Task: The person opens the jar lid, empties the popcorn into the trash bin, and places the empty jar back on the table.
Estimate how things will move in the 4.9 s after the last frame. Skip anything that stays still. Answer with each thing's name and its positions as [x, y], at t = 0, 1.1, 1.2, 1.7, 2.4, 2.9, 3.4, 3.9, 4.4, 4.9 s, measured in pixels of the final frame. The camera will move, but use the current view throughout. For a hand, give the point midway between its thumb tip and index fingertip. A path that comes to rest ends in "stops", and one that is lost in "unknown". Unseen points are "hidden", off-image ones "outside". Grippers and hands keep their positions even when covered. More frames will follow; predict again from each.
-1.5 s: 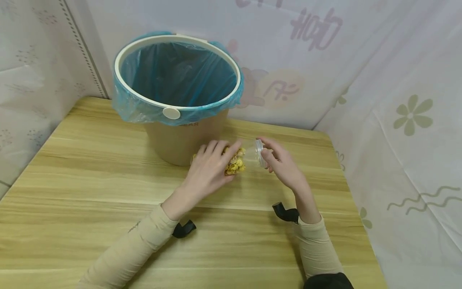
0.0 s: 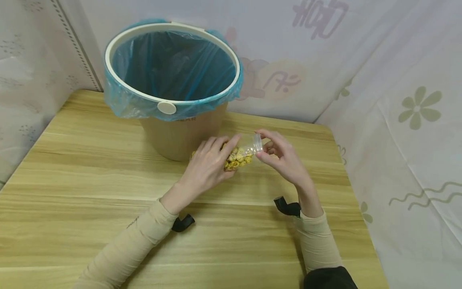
clear round jar lid: [258, 144] [261, 151] [261, 151] [259, 147] [259, 148] [262, 152] [261, 152] [261, 157] [268, 155] [270, 153]
left hand: [232, 155] [231, 156] [231, 156] [232, 156] [232, 156] [233, 158] [233, 160] stops
right hand: [251, 144] [257, 137] [256, 138] [252, 142] [255, 140] [255, 140] [255, 149] [256, 159] [265, 156] [266, 151]

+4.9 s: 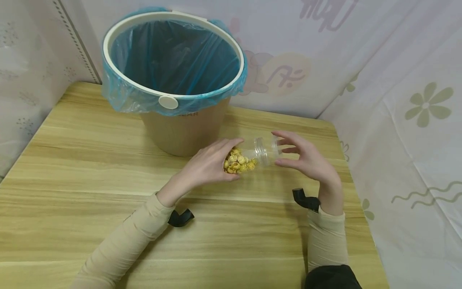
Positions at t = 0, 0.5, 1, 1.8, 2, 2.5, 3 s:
right hand: [270, 148] [267, 149] [262, 154] [261, 160] [261, 160] [261, 163] [259, 158]

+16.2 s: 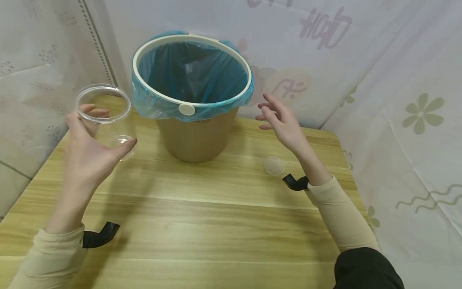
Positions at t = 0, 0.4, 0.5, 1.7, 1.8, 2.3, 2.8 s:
clear plastic jar: [110, 123] [123, 138] [124, 140] [137, 152] stops
left hand: [107, 123] [120, 136] [122, 138] [135, 150] [134, 150] [127, 147] unknown
right hand: [258, 99] [258, 112] [259, 113] [260, 123] unknown

